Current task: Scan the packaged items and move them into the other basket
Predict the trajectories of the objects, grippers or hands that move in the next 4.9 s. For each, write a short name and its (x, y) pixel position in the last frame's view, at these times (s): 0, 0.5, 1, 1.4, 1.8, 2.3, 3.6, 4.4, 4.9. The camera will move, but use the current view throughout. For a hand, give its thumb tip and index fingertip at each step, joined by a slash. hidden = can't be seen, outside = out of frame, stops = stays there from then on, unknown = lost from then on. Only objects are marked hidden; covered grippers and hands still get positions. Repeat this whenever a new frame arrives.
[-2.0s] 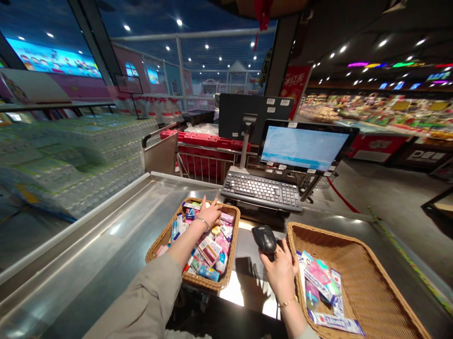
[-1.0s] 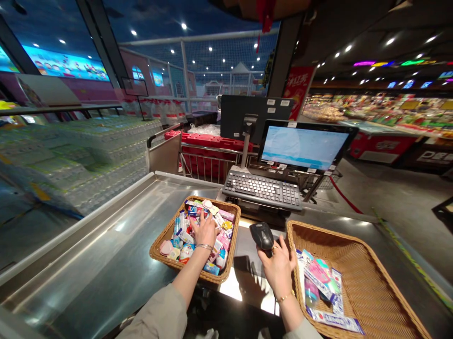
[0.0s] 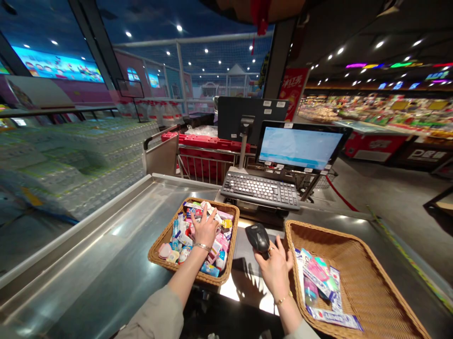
black barcode scanner: (258, 238) (244, 239) (243, 239) (243, 239) (242, 239) (241, 239) (244, 239) (288, 245) (316, 255)
small yellow packaged item: (227, 223) (226, 222) (226, 221) (227, 219) (229, 218) (230, 217) (234, 213) (269, 217) (293, 226)
left hand: (220, 224)/(219, 228) (217, 225)/(218, 225) (218, 223)/(219, 224) (220, 220)/(220, 223) (221, 219)/(221, 222) (222, 218)/(221, 221) (224, 217)/(225, 219) (255, 219)/(256, 220) (276, 225)/(277, 226)
right hand: (258, 251)/(258, 244) (247, 252)/(244, 244) (246, 253)/(242, 244) (246, 252)/(242, 242) (246, 252)/(242, 243) (246, 253)/(240, 244) (246, 253)/(243, 242) (288, 260)/(288, 248) (312, 266)/(316, 259)

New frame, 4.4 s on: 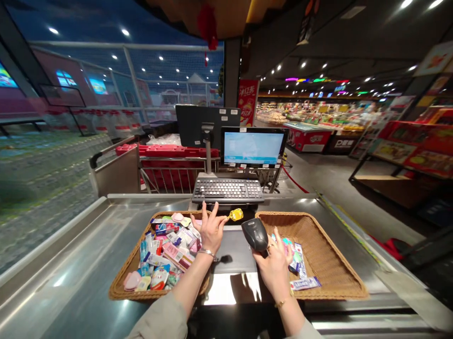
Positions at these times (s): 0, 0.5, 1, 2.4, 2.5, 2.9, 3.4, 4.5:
black barcode scanner: (256, 235) (278, 237) (303, 245) (281, 236) (273, 233) (246, 232) (231, 234) (227, 238)
small yellow packaged item: (236, 215) (254, 218) (271, 228) hidden hidden (285, 250) stops
left hand: (225, 219)/(226, 221) (244, 220)/(245, 222) (264, 225)/(262, 227) (254, 235)/(250, 216) (247, 235)/(243, 216) (221, 239)/(214, 219) (188, 249)/(184, 228) (176, 258)/(181, 244)
right hand: (257, 248)/(256, 238) (275, 247)/(279, 241) (300, 254)/(301, 251) (279, 245)/(282, 241) (272, 243)/(274, 240) (246, 242)/(247, 239) (230, 245)/(231, 243) (226, 248)/(227, 246)

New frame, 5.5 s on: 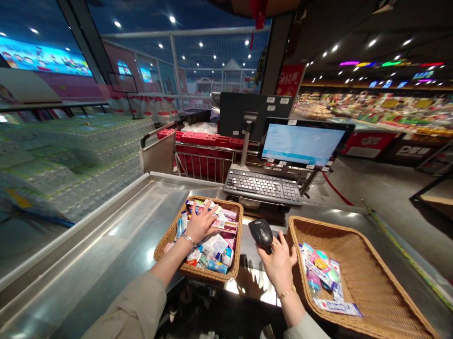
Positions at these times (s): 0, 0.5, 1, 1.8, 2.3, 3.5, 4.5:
black barcode scanner: (261, 234) (262, 232) (264, 231) (261, 235) (262, 235) (283, 237) (323, 254)
pink and maroon flat box: (226, 226) (230, 214) (240, 212) (247, 212) (248, 213) (264, 213) (294, 221)
left hand: (219, 228)/(217, 219) (224, 218)/(224, 209) (236, 217)/(234, 207) (243, 218)/(243, 208) (244, 217)/(243, 209) (260, 218)/(259, 208) (291, 225)/(292, 214)
right hand: (261, 245)/(261, 243) (263, 244)/(263, 237) (266, 244)/(265, 237) (266, 248)/(262, 235) (267, 249)/(263, 237) (289, 251)/(286, 239) (323, 266)/(329, 256)

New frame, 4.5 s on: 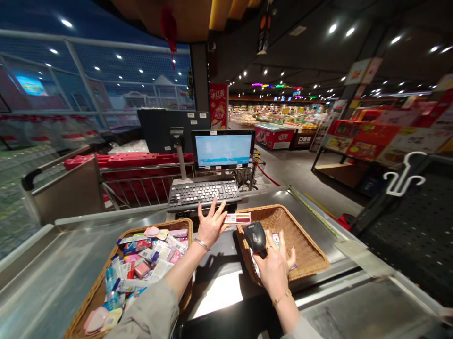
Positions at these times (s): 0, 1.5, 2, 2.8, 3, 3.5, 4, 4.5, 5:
black barcode scanner: (256, 237) (274, 236) (242, 229) (206, 239) (202, 241) (197, 245) (195, 247) (197, 246) (198, 245)
pink and maroon flat box: (238, 218) (258, 239) stops
left hand: (230, 223)/(229, 213) (244, 224)/(249, 215) (216, 233)/(216, 219) (171, 253)/(169, 240) (162, 259)/(160, 245) (149, 274)/(149, 259) (129, 288)/(134, 272) (131, 295)/(142, 279) (136, 276)/(142, 269)
right hand: (256, 247)/(260, 236) (275, 246)/(277, 239) (244, 239)/(246, 230) (210, 250)/(209, 244) (206, 253)/(205, 247) (200, 257)/(199, 252) (199, 258)/(198, 253) (201, 257)/(200, 250) (203, 257)/(202, 248)

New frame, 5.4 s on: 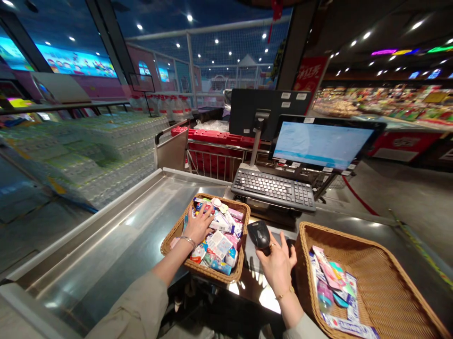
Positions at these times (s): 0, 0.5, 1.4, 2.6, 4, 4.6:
black barcode scanner: (259, 235) (262, 237) (262, 237) (268, 241) (290, 251) (326, 267)
white and purple slim package: (222, 227) (227, 226) (240, 217) (256, 219) (276, 221) (300, 231)
left hand: (212, 227)/(216, 219) (214, 226)/(218, 224) (233, 220)/(233, 217) (248, 222)/(248, 219) (268, 225)/(267, 221) (290, 230)/(292, 228)
right hand: (262, 249)/(261, 240) (264, 251)/(263, 241) (266, 251)/(264, 239) (272, 256)/(269, 245) (297, 271)/(295, 253) (328, 281)/(335, 268)

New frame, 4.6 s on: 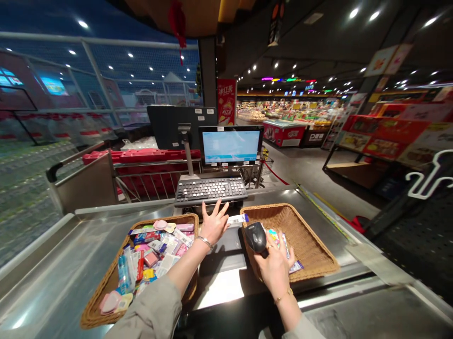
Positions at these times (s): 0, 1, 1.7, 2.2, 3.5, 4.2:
black barcode scanner: (256, 238) (284, 240) (265, 235) (237, 234) (208, 241) (210, 242)
white and purple slim package: (238, 219) (258, 243) stops
left hand: (229, 222)/(230, 220) (253, 227)/(258, 226) (238, 233)/(240, 219) (211, 244)/(209, 225) (166, 290)/(167, 273) (165, 297)/(170, 288)
right hand: (259, 248)/(261, 235) (285, 251)/(287, 241) (266, 245)/(268, 234) (241, 245)/(241, 236) (213, 254)/(211, 245) (214, 253)/(213, 244)

